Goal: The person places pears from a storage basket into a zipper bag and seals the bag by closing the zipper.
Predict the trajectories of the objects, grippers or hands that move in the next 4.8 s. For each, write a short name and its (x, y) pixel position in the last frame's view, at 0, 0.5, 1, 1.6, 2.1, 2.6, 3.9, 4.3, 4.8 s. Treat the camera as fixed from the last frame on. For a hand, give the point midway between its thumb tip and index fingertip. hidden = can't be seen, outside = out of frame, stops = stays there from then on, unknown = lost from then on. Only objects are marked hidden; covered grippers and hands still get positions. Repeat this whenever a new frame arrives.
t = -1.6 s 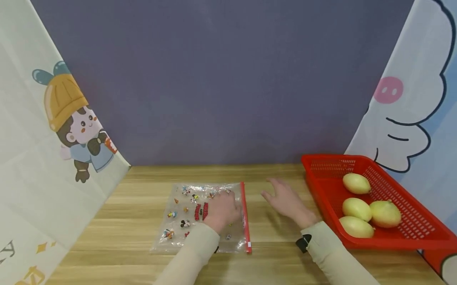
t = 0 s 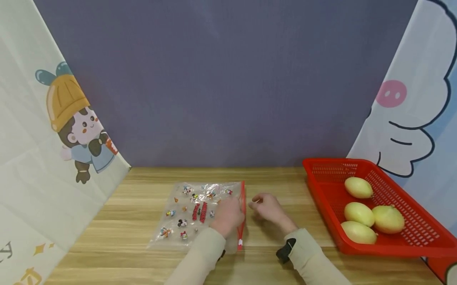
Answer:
clear zipper bag with cartoon prints and red seal: (202, 216) (205, 214) (210, 212) (214, 209) (222, 205) (227, 198) stops
left hand: (240, 216) (243, 211) (245, 207) (243, 193) (230, 182) (215, 179) (222, 172) (217, 175) (219, 176)
right hand: (253, 205) (249, 208) (252, 207) (255, 208) (259, 204) (263, 195) (263, 178) (265, 178) (260, 182)

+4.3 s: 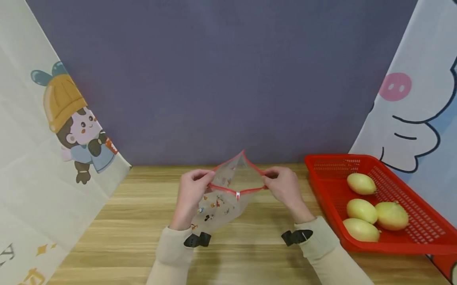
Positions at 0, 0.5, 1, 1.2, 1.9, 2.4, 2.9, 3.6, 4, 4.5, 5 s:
pale yellow pear: (362, 211) (362, 211) (362, 211) (362, 211) (362, 211) (362, 211) (362, 211) (362, 211) (362, 211) (357, 207) (353, 200)
right hand: (265, 177) (260, 181) (259, 185) (267, 187) (317, 181) (335, 180) (347, 183) (353, 197) (353, 205) (348, 208) (342, 199)

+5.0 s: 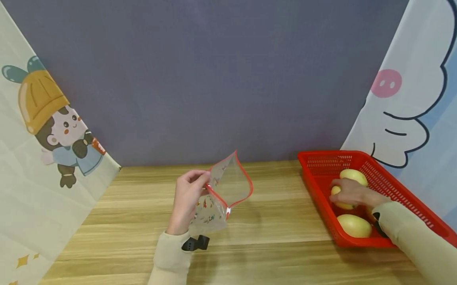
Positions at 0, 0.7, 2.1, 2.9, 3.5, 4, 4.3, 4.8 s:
pale yellow pear: (345, 197) (341, 187) (326, 168) (305, 154) (291, 153) (279, 155) (272, 159) (259, 165)
right hand: (334, 196) (332, 183) (319, 162) (300, 145) (289, 142) (275, 145) (268, 149) (254, 156)

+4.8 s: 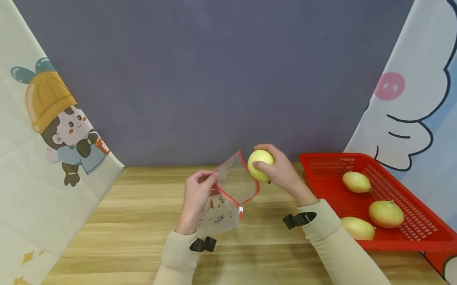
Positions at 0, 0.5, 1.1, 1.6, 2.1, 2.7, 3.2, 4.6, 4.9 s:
pale yellow pear: (261, 165) (249, 170) (240, 176) (238, 178) (205, 203) stops
right hand: (256, 157) (244, 164) (233, 174) (231, 175) (231, 172) (237, 170) (247, 174) (296, 167) (305, 165)

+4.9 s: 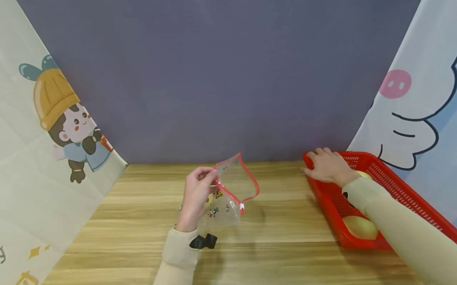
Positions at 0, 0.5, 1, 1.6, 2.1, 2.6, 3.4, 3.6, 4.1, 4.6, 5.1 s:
pale yellow pear: (361, 180) (361, 180) (361, 180) (361, 180) (361, 180) (354, 187) (353, 181) (353, 178) (352, 178) (345, 174) (338, 168)
right hand: (308, 163) (327, 155) (338, 158) (347, 168) (350, 175) (350, 183) (343, 176) (343, 174) (343, 172) (339, 167) (332, 161)

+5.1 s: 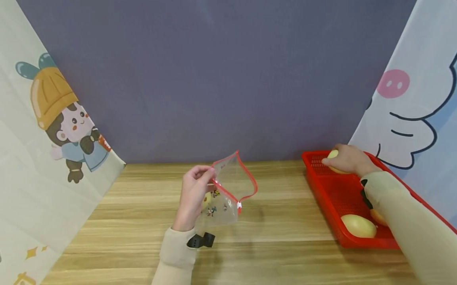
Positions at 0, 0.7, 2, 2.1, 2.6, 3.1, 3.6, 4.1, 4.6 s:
pale yellow pear: (340, 162) (326, 156) (295, 159) (292, 159) (281, 160) (269, 160) (259, 163) (256, 165) (251, 168)
right hand: (330, 157) (319, 154) (290, 158) (288, 158) (276, 160) (264, 160) (254, 164) (251, 165) (246, 168)

